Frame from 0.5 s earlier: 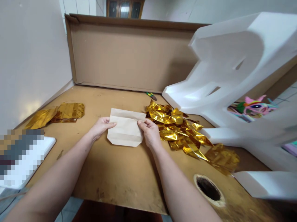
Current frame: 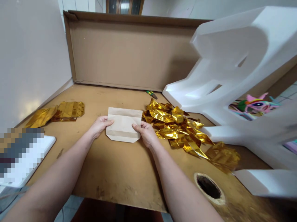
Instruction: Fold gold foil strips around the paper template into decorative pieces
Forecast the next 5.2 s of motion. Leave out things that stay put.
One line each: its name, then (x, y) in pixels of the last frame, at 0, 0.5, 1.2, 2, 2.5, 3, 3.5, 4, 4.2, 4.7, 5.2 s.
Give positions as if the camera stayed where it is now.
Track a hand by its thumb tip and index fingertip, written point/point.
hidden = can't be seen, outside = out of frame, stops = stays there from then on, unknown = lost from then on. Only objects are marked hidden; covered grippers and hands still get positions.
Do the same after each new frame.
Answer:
left hand: (117, 121)/(116, 121) (114, 125)/(115, 122) (111, 124)/(112, 121) (115, 121)/(113, 121) (111, 122)/(111, 119) (120, 135)/(125, 137) (113, 129)/(118, 130) (112, 128)/(116, 128) (113, 128)/(116, 128) (118, 132)/(117, 134) (115, 131)/(122, 132)
right hand: (131, 124)/(132, 124) (132, 124)/(132, 121) (136, 132)/(131, 121) (130, 121)/(134, 130) (130, 127)/(134, 135) (128, 129)/(128, 129) (125, 133)/(123, 133) (118, 135)/(118, 133) (126, 132)/(124, 132) stops

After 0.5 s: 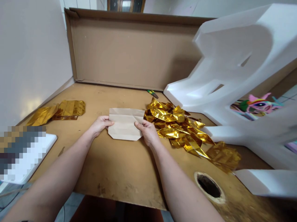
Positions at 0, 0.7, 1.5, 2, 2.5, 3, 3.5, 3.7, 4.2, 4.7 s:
left hand: (115, 124)/(116, 121) (112, 123)/(113, 120) (116, 120)/(114, 120) (112, 121)/(112, 118) (121, 134)/(126, 136) (114, 128)/(119, 129) (113, 127)/(117, 127) (114, 127)/(117, 127) (118, 131)/(118, 133) (116, 130)/(123, 131)
right hand: (133, 123)/(133, 121) (137, 131)/(133, 120) (131, 120)/(135, 129) (131, 126)/(135, 134) (129, 128)/(129, 128) (126, 132)/(124, 132) (119, 134)/(119, 132) (127, 131)/(125, 131) stops

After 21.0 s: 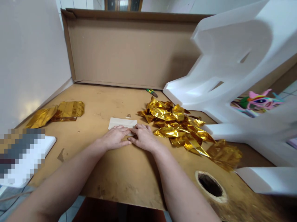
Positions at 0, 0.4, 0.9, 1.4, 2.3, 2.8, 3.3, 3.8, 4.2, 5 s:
left hand: (130, 142)/(132, 133) (123, 135)/(121, 134) unknown
right hand: (128, 138)/(129, 133) (130, 137)/(130, 132) (136, 136)/(135, 130) (136, 137)/(135, 130) (125, 134)/(125, 132) (127, 132)/(128, 135) (133, 129)/(134, 134) (134, 128)/(134, 130) (136, 127)/(135, 119) (136, 129)/(133, 120)

